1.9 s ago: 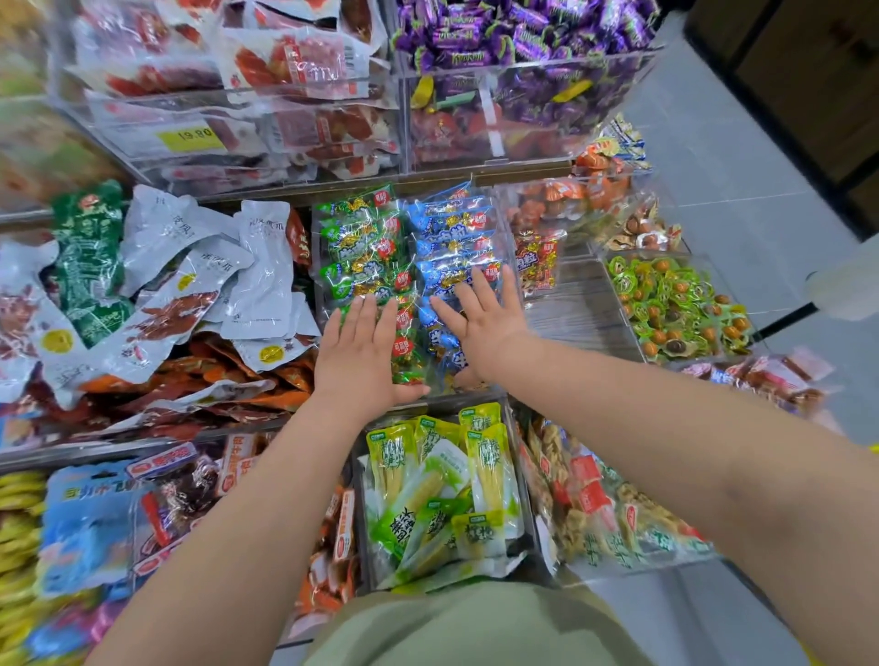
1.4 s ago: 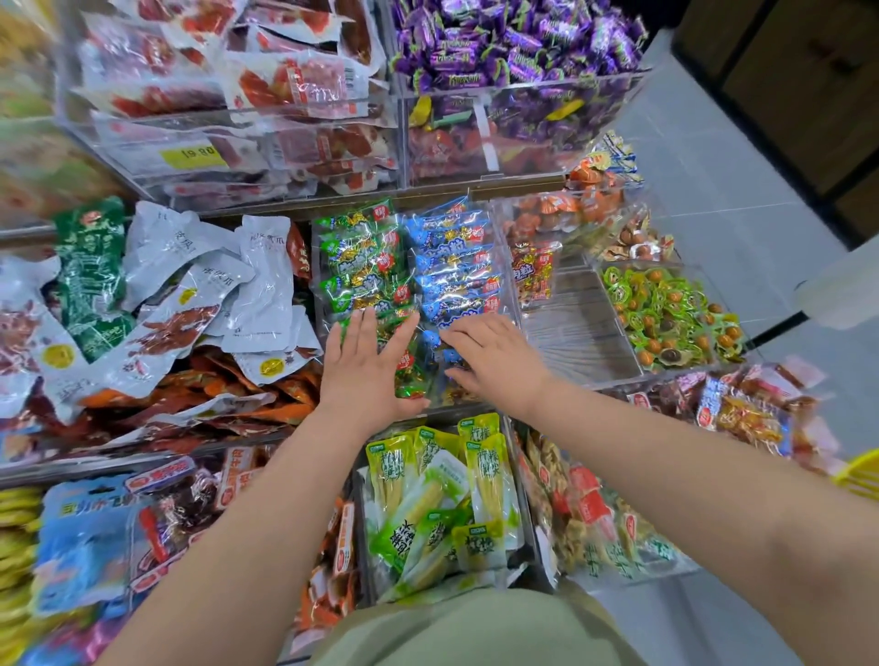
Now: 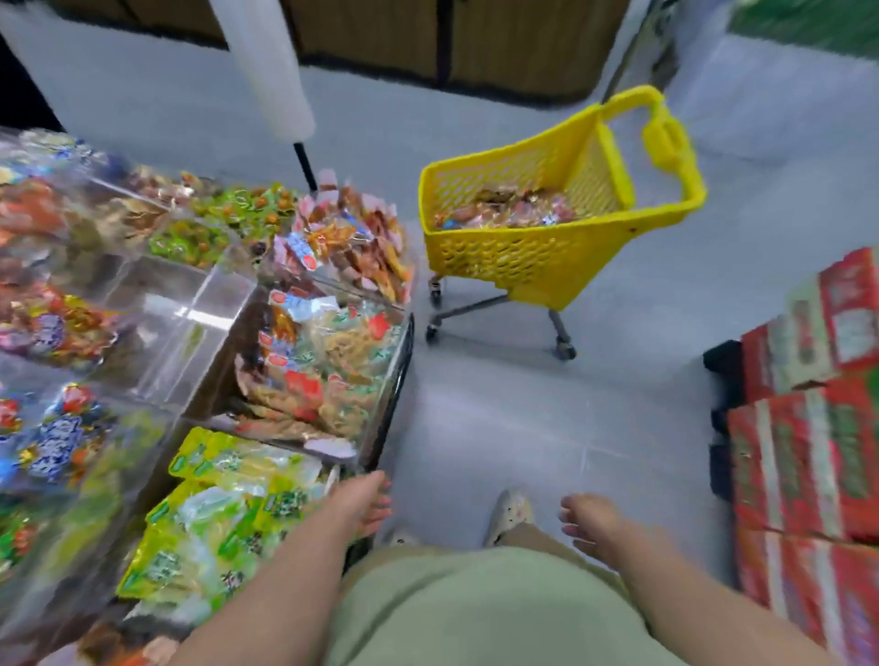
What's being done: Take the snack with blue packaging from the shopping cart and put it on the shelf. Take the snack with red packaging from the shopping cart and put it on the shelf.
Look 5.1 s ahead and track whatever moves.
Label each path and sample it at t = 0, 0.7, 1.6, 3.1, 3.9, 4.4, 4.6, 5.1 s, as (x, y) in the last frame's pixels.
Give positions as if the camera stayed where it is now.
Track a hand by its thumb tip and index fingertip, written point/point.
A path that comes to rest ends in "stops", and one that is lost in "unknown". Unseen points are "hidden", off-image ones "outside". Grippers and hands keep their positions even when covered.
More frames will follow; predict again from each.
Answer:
blue snack packet: hidden hidden (469, 203) (457, 213) (459, 138) (447, 176) (446, 181) (455, 150)
red snack packet: hidden hidden hidden (423, 201) (427, 155) (419, 180) (418, 183) (421, 160)
red snack packet: hidden hidden (561, 219) (561, 219) (561, 219) (567, 214) (565, 214) (501, 123)
left hand: (386, 483)/(393, 492) (454, 383)/(458, 388) (451, 221)/(455, 228) (425, 203)/(418, 201) (439, 148)/(449, 165) (444, 187)/(442, 190) (443, 191)/(440, 193) (449, 164)/(450, 172)
right hand: (563, 510)/(562, 516) (608, 426)/(606, 429) (556, 201)/(555, 203) (468, 231)/(466, 232) (479, 168)/(481, 163) (511, 229)/(510, 222) (514, 228)/(508, 229) (508, 151)/(506, 135)

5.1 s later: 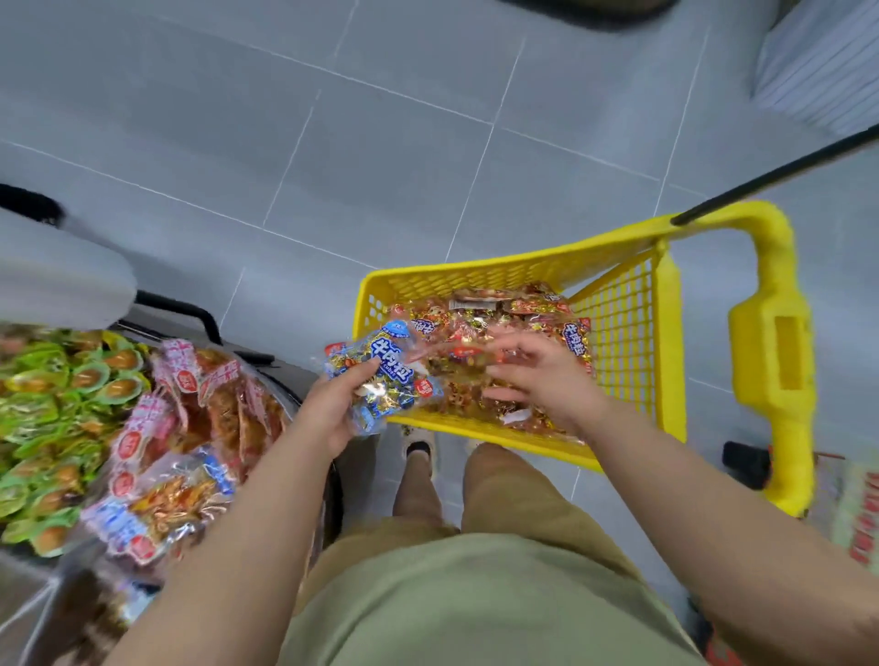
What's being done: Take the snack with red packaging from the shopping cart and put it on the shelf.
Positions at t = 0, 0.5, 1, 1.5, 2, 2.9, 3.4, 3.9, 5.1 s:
blue snack packet: (386, 372) (305, 591) outside outside outside outside outside outside outside
red snack packet: (335, 353) hidden hidden hidden hidden hidden hidden outside outside
red snack packet: (470, 350) (399, 576) outside outside outside outside outside outside outside
left hand: (383, 366)/(388, 364) (306, 581)/(312, 566) outside outside outside outside outside outside outside
right hand: (482, 374)/(481, 354) (406, 545)/(377, 492) outside outside outside outside outside outside outside

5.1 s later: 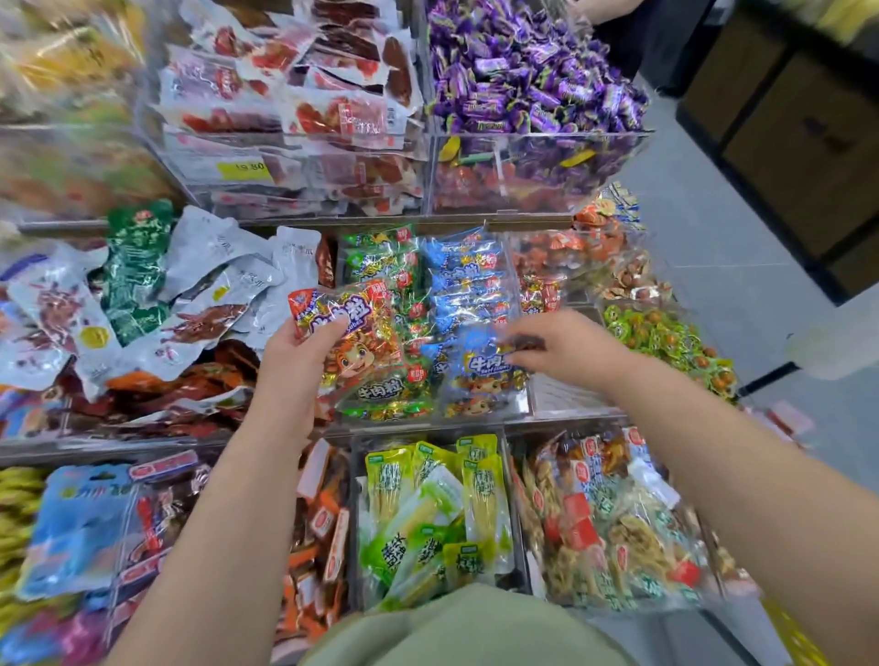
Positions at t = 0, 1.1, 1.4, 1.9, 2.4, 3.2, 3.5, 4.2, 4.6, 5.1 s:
blue snack packet: (481, 371) (457, 374) (459, 378) (470, 383) (485, 382) (511, 381) stops
red snack packet: (346, 334) (379, 337) (386, 341) (384, 341) (524, 370) (550, 337) (532, 318) (533, 332) (538, 373) (538, 373)
left hand: (349, 316)/(343, 315) (378, 318)/(375, 315) (389, 322)/(386, 318) (385, 322)/(384, 318) (516, 337)/(513, 338) (533, 332)/(480, 280) (534, 333)/(481, 278) (533, 334)/(482, 278) (534, 331)/(485, 278) (631, 582)/(636, 595)
right hand: (505, 357)/(494, 335) (471, 402)/(464, 372) (473, 404)/(478, 362) (486, 393)/(485, 383) (529, 359)/(538, 310) (552, 338)/(558, 326) (533, 321)/(551, 293) (532, 351)/(565, 333) (595, 352)/(597, 340) (708, 659)/(714, 658)

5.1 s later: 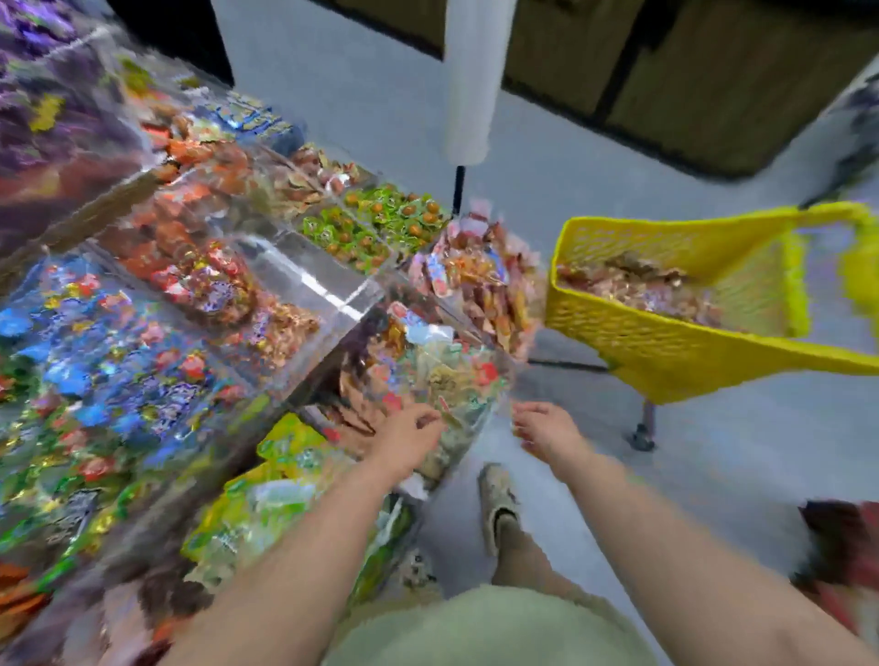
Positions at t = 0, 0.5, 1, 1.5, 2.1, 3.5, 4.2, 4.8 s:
red snack packet: hidden hidden (714, 319) (714, 319) (706, 311) (633, 284) (621, 250) (595, 263)
red snack packet: hidden hidden hidden hidden hidden (683, 324) (646, 269) (616, 282)
red snack packet: hidden hidden (695, 290) (695, 290) (695, 290) (695, 290) (695, 290) (674, 303)
left hand: (439, 426)/(444, 433) (537, 479)/(538, 493) (585, 384)/(588, 392) (596, 279)/(585, 287) (648, 326)/(635, 323) (643, 291)/(628, 293) (645, 254)/(628, 273) (623, 272)/(598, 282)
right hand: (515, 419)/(514, 417) (730, 610)/(739, 611) (724, 487)/(729, 490) (732, 324)/(735, 319) (713, 315)/(712, 314) (703, 328)/(706, 324) (662, 264)/(672, 278) (673, 308)/(710, 307)

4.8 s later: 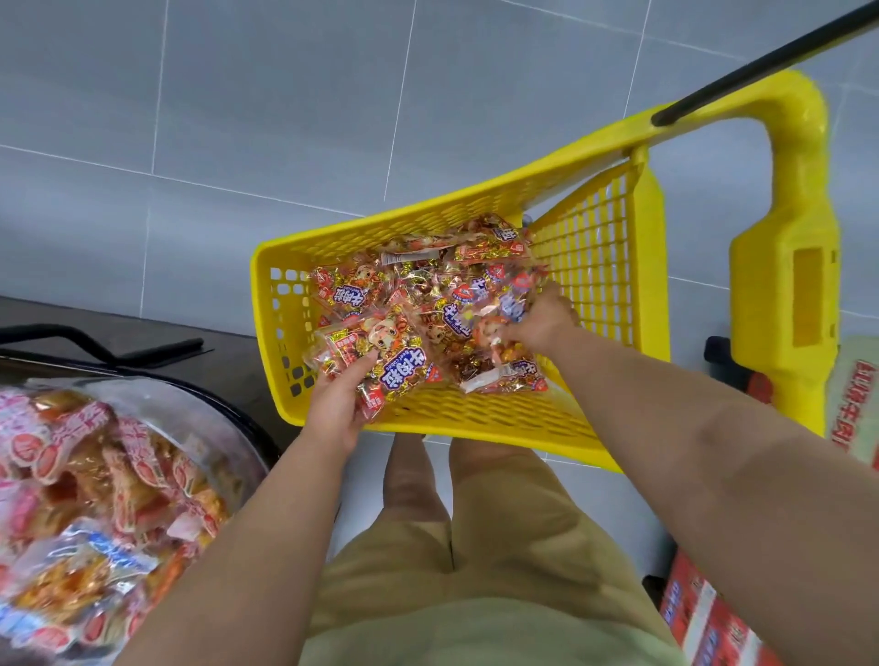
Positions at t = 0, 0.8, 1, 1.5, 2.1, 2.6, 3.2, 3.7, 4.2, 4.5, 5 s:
red snack packet: (330, 353) (219, 441) hidden hidden hidden hidden hidden outside outside outside outside
red snack packet: (383, 356) (297, 425) (254, 504) outside outside outside outside outside outside outside outside
red snack packet: (497, 308) (413, 409) (348, 453) outside outside hidden hidden outside hidden hidden hidden
left hand: (381, 353)/(363, 346) (285, 423)/(270, 415) (247, 504)/(223, 503) outside outside outside outside outside outside outside outside
right hand: (492, 331)/(553, 283) (427, 409)/(459, 345) (384, 427)/(395, 364) (311, 583)/(297, 572) outside outside outside outside outside outside outside

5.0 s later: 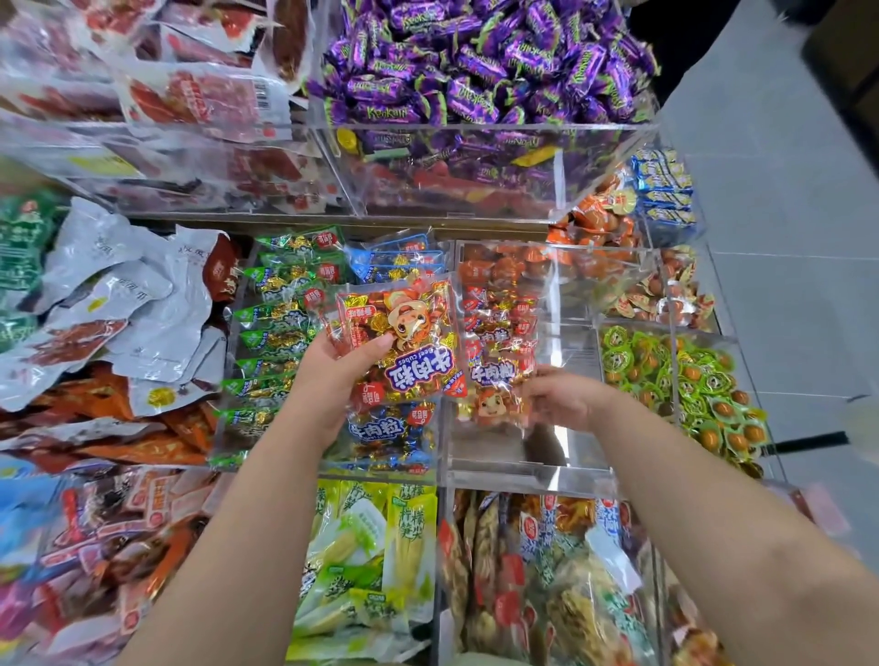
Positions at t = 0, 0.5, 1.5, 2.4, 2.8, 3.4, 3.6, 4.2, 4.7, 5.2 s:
red snack packet: (497, 386) (497, 364) (495, 427) (495, 427) (495, 427) (496, 387) (500, 380) (512, 402) hidden hidden
red snack packet: (325, 310) (325, 309) (410, 328) (394, 335) (398, 335) (401, 336) (403, 338) (445, 353) (512, 394) (500, 370)
red snack packet: (402, 342) (403, 341) (478, 366) (500, 391) (499, 374) (501, 357) (503, 359) (522, 364) hidden hidden
left hand: (395, 341)/(376, 324) (394, 341)/(379, 323) (488, 357)/(432, 322) (380, 307)/(371, 313) (385, 299)/(362, 310) (387, 306)/(373, 310) (391, 325)/(387, 321) (441, 341)/(439, 334) (433, 320)/(409, 289) (449, 359)/(424, 308)
right hand: (511, 393)/(507, 384) (479, 386)/(518, 354) (490, 402)/(498, 371) (500, 418)/(508, 355) (488, 417)/(514, 358) (496, 386)/(518, 352) (487, 400)/(536, 369) (528, 371)/(553, 359) (531, 419)/(530, 393) (533, 408)/(525, 399)

